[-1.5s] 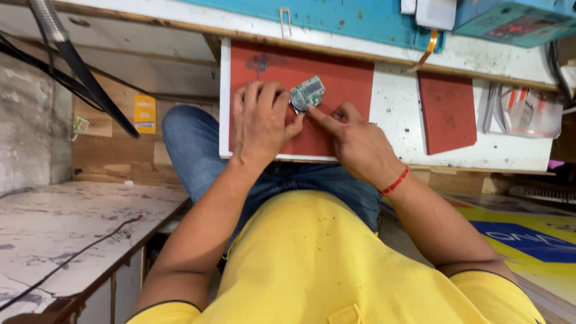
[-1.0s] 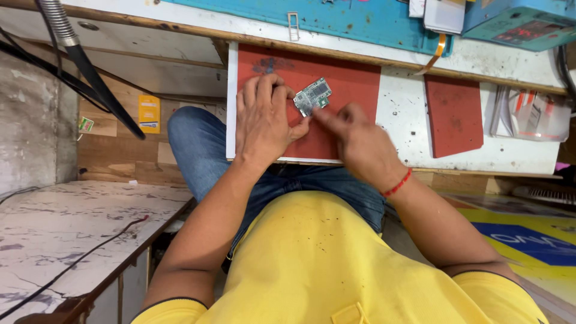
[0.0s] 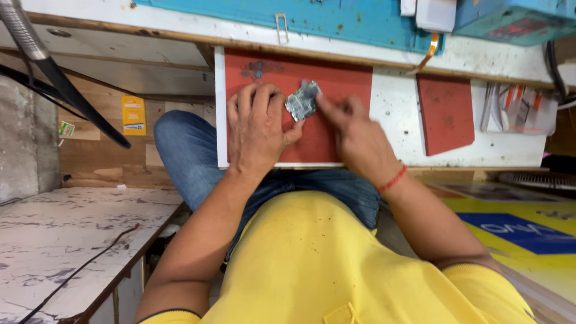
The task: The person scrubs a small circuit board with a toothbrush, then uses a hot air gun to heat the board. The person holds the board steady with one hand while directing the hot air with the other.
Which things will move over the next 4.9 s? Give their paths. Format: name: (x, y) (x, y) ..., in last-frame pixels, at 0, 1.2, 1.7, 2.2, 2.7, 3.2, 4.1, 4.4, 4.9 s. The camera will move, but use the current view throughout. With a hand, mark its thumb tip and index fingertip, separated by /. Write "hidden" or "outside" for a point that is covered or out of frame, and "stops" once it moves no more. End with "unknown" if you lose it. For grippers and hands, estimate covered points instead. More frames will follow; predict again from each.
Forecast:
teal and purple toothbrush: (312, 91) (316, 89) (317, 93) (313, 95) (313, 91) (315, 110) (310, 92) (306, 91) (302, 110)
right hand: (339, 128)/(316, 95) (342, 121)/(323, 95) (338, 119)/(320, 91) (346, 129)/(323, 100) (341, 134)/(318, 105) (344, 141)/(318, 115) (336, 128)/(313, 100) (333, 123)/(310, 94) (331, 133)/(309, 106)

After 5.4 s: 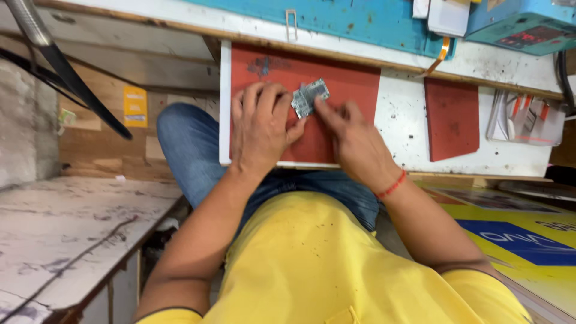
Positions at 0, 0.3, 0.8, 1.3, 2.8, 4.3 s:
small green circuit board: (310, 98) (311, 104) (310, 102) (314, 101) (320, 112) (312, 106)
teal and purple toothbrush: (312, 95) (322, 92) (321, 87) (312, 113) (312, 170) (298, 125)
left hand: (304, 124)/(291, 98) (304, 124)/(291, 100) (305, 124)/(292, 100) (305, 127)/(297, 98) (306, 152)/(324, 149) (281, 133)/(285, 120)
right hand: (338, 130)/(318, 99) (350, 122)/(331, 91) (346, 123)/(323, 89) (343, 135)/(316, 103) (340, 125)/(332, 115) (313, 120)/(318, 86)

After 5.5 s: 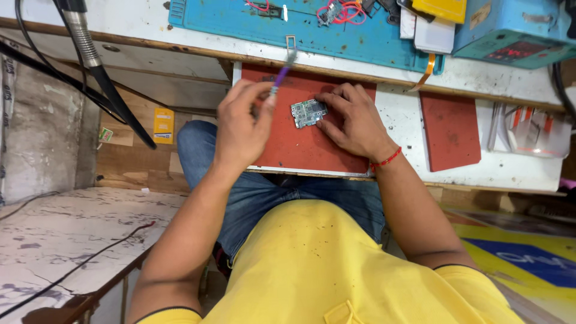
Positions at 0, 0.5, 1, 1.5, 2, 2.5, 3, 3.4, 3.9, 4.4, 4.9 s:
small green circuit board: (309, 112) (310, 122) (299, 122) (302, 127) (308, 116) (308, 116) (308, 116) (308, 116) (308, 116) (308, 116) (312, 113)
teal and purple toothbrush: (275, 87) (316, 93) (310, 96) (310, 96) (310, 96) (310, 96) (310, 96) (315, 89) (367, 50) (375, 45) (375, 45)
black hot air gun with hose: (72, 9) (72, 9) (153, 52) (226, 92) (292, 127) (234, 137) (243, 138) (242, 139) (245, 137) (236, 130) (236, 131)
left hand: (278, 107)/(280, 95) (306, 99)/(314, 89) outside unknown
right hand: (320, 125)/(318, 98) (320, 136)/(319, 112) (308, 134)/(298, 114) (306, 132)/(303, 106) (296, 140)/(314, 113) (329, 125)/(327, 107) (322, 123)/(318, 98) (334, 107)/(326, 90) (404, 68)/(399, 58) (345, 108)/(334, 90) (333, 121)/(324, 96)

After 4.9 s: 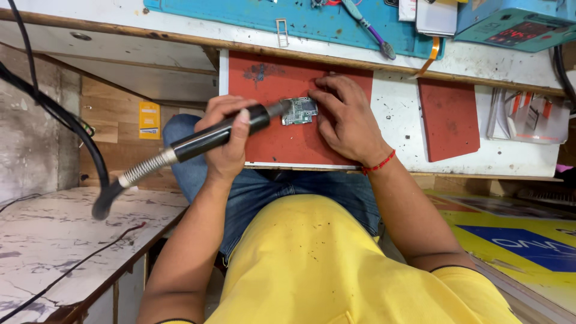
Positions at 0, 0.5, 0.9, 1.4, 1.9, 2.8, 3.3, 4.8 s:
small green circuit board: (301, 110) (296, 117) (292, 119) (291, 119) (289, 118) (286, 110) (288, 115) (289, 116)
black hot air gun with hose: (220, 133) (231, 141) (221, 143) (233, 148) (230, 146) (228, 148) stops
left hand: (251, 116)/(253, 108) (254, 119)/(255, 111) (254, 119)/(253, 110) (258, 125)/(254, 115) (256, 125)/(253, 115) (250, 119)/(248, 110) (248, 127)/(248, 118) (253, 127)/(248, 115)
right hand: (323, 115)/(312, 90) (307, 115)/(292, 91) (304, 117)/(291, 94) (305, 116)/(291, 95) (299, 115)/(288, 94) (305, 110)/(293, 89) (297, 115)/(286, 93) (304, 112)/(292, 92)

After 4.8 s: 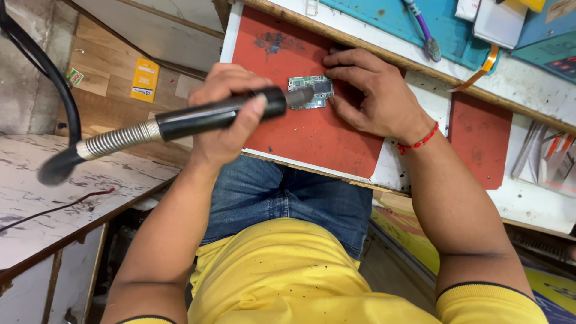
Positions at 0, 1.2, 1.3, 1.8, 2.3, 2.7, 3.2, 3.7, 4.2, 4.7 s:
black hot air gun with hose: (221, 114) (212, 111) (211, 108) (226, 119) (227, 118) (217, 115) (219, 112) (217, 109) (223, 106) (225, 115)
left hand: (261, 97)/(258, 82) (250, 91)/(250, 81) (254, 94)/(253, 83) (264, 101)/(261, 84) (269, 106)/(264, 86) (259, 95)/(254, 78) (263, 95)/(258, 79) (265, 98)/(259, 80) stops
right hand: (326, 95)/(318, 67) (322, 104)/(314, 62) (326, 107)/(315, 65) (329, 107)/(314, 70) (330, 93)/(323, 63) (328, 96)/(322, 64) (328, 97)/(321, 67) (331, 97)/(320, 70) (333, 96)/(324, 70) (337, 97)/(323, 67)

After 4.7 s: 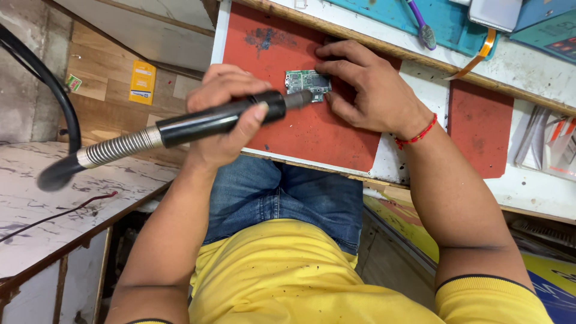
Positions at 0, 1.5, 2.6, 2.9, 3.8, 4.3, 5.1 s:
black hot air gun with hose: (221, 120) (205, 113) (213, 111) (217, 114) (222, 116) (220, 120) (210, 113)
right hand: (334, 96)/(318, 67) (328, 104)/(316, 61) (328, 96)/(318, 65) (323, 97)/(319, 66) (328, 101)/(318, 67) (326, 107)/(317, 66) (333, 105)/(318, 69)

